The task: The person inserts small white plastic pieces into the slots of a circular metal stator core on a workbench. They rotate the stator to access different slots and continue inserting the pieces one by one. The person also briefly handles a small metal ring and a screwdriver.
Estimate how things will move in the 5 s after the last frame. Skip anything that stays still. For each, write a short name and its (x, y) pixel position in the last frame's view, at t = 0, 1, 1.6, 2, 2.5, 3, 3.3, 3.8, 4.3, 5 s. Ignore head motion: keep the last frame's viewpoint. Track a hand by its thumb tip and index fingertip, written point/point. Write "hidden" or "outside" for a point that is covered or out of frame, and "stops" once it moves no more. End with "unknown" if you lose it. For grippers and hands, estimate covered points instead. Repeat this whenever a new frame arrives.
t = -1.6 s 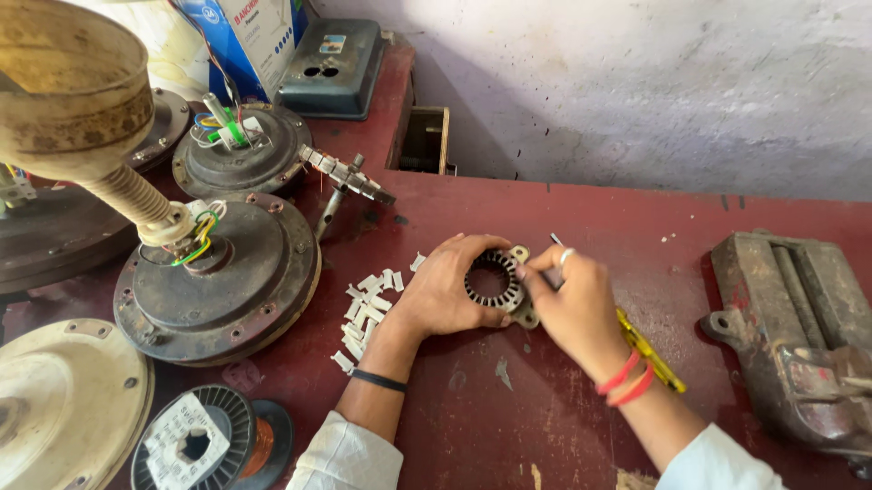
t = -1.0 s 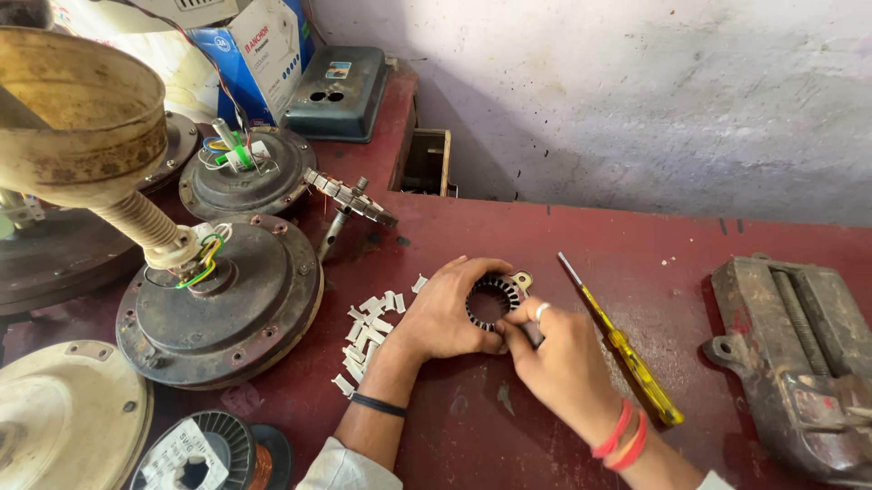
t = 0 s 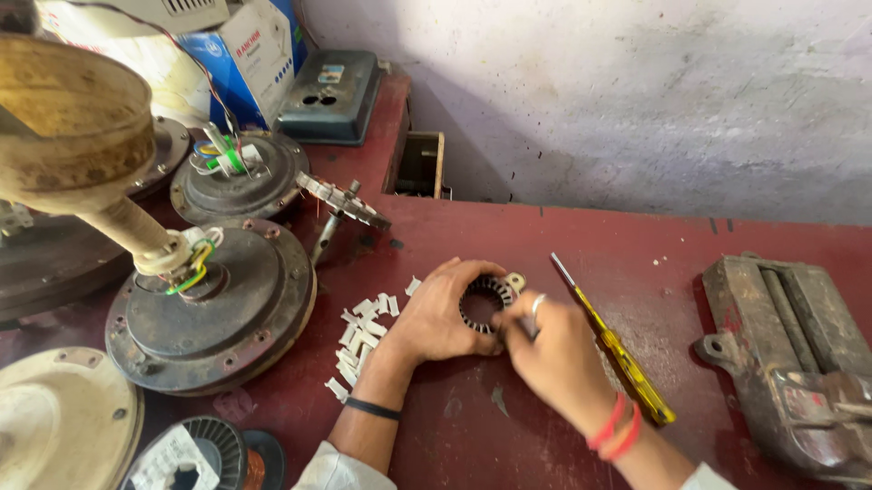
small flat grey metal tool: (527, 327) (542, 307) (540, 315) (537, 317) (537, 316) (537, 317) (535, 322) (531, 322) stops

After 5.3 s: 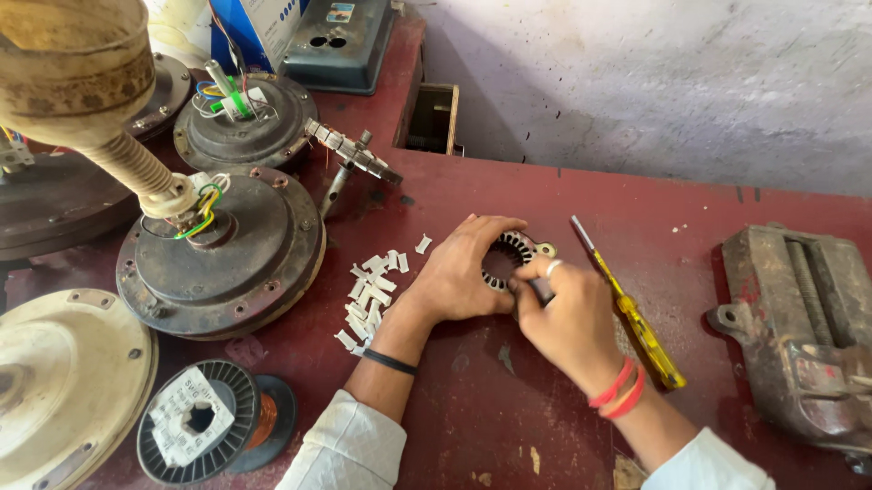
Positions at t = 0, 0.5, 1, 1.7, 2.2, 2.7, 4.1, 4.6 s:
circular slotted metal stator core: (507, 261) (497, 232) (504, 232) (505, 250) (510, 259) (510, 269) stops
small flat grey metal tool: (540, 289) (540, 240) (556, 238) (562, 265) (563, 264) (566, 272) (555, 284) (558, 283)
left hand: (513, 294)/(522, 220) (511, 256)/(496, 190) (516, 263)/(486, 192) (515, 288)/(491, 206) (521, 300)/(498, 217) (522, 307)/(497, 225) stops
right hand: (527, 269)/(523, 264) (524, 232)/(533, 225) (531, 228)/(540, 230) (532, 253)/(542, 256) (534, 262)/(539, 264) (534, 271)/(541, 271) (534, 279)/(538, 277) (528, 282)/(535, 280)

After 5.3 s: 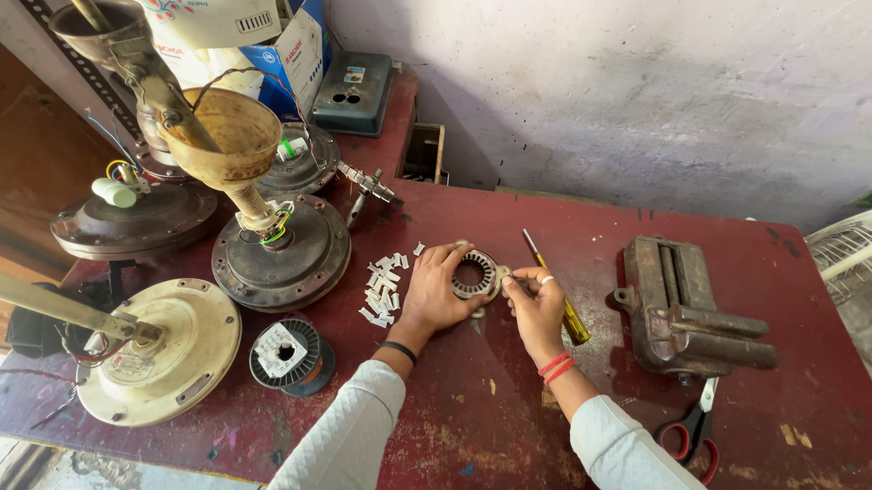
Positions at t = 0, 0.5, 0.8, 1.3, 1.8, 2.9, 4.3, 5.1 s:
small flat grey metal tool: (527, 284) (507, 283) (500, 289) (505, 273) (522, 276) (502, 284) (498, 263) (515, 272)
right hand: (509, 280)/(513, 279) (493, 280)/(494, 276) (486, 280)/(488, 280) (488, 271)/(490, 273) (501, 270)/(502, 271) (486, 270)/(486, 267) (485, 257)/(485, 255) (497, 266)/(499, 259)

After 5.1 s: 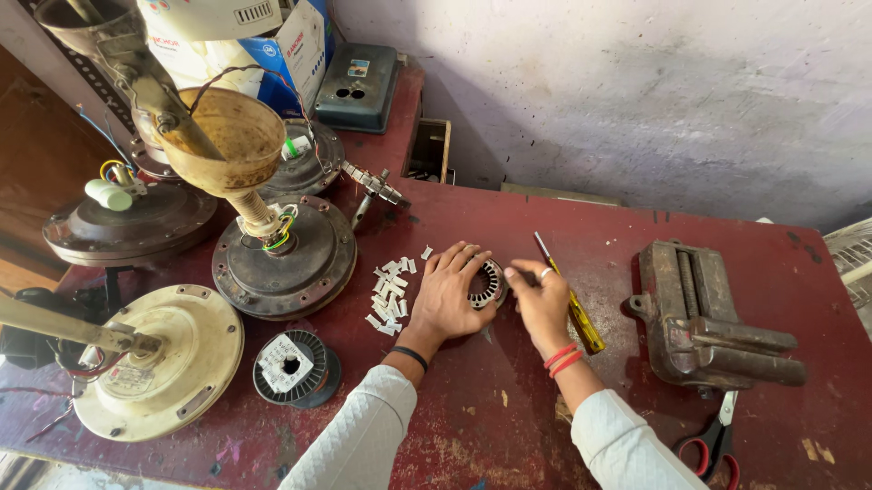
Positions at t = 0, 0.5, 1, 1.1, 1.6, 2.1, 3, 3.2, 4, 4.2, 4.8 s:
circular slotted metal stator core: (482, 283) (481, 283) (480, 279) (480, 276) (481, 279) (483, 272) (478, 281) (482, 312) stops
small flat grey metal tool: (526, 276) (520, 282) (513, 273) (514, 282) (514, 277) (515, 258) (516, 270) (523, 315) (544, 316) (545, 312) (524, 305)
left hand: (493, 300)/(484, 250) (492, 298)/(483, 256) (490, 296)/(477, 249) (490, 292)/(475, 245) (490, 295)/(474, 246) (493, 294)/(476, 247) (486, 277)/(475, 244) (440, 251)/(450, 241) (485, 355)/(448, 283) stops
right hand: (507, 271)/(509, 263) (501, 270)/(506, 270) (497, 269)/(500, 270) (499, 274)/(502, 276) (498, 270)/(500, 270) (501, 255)/(503, 256) (500, 260)/(502, 262) (505, 309)/(506, 308) (524, 308)/(526, 302) (526, 310)/(526, 304) (508, 307)/(506, 305)

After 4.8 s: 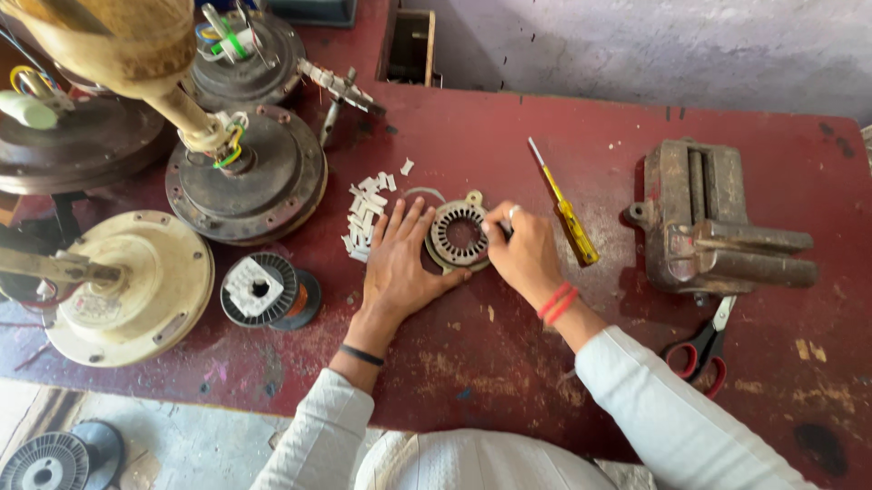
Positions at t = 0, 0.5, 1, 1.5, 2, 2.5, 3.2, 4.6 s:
small flat grey metal tool: (504, 229) (502, 240) (506, 222) (502, 250) (501, 235) (500, 258) (501, 238) (492, 257)
right hand: (487, 232)/(485, 229) (484, 229)/(488, 228) (488, 231)/(487, 232) (483, 236)/(485, 234) (486, 242)/(484, 242) (484, 242)/(481, 242) (479, 237)/(480, 236) (474, 248)/(477, 248)

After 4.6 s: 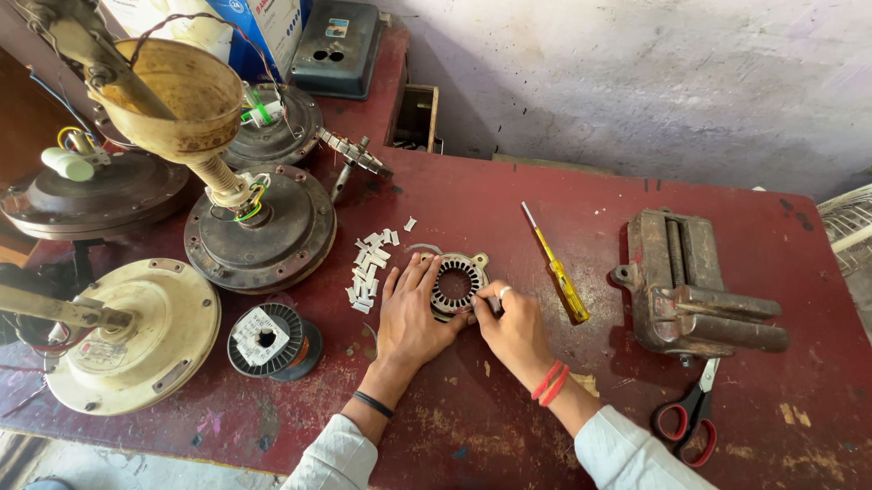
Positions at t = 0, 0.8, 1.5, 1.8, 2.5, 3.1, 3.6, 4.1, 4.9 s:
small flat grey metal tool: (493, 304) (494, 281) (488, 304) (486, 308) (495, 280) (486, 296) (488, 291) (491, 286) (527, 286)
right hand: (477, 294)/(479, 294) (477, 283)/(479, 285) (476, 291)/(477, 290) (475, 289)/(474, 289) (474, 286)/(469, 287) (474, 291)/(476, 289) (474, 292)/(472, 291) (473, 293)/(470, 293) (507, 279)/(509, 283)

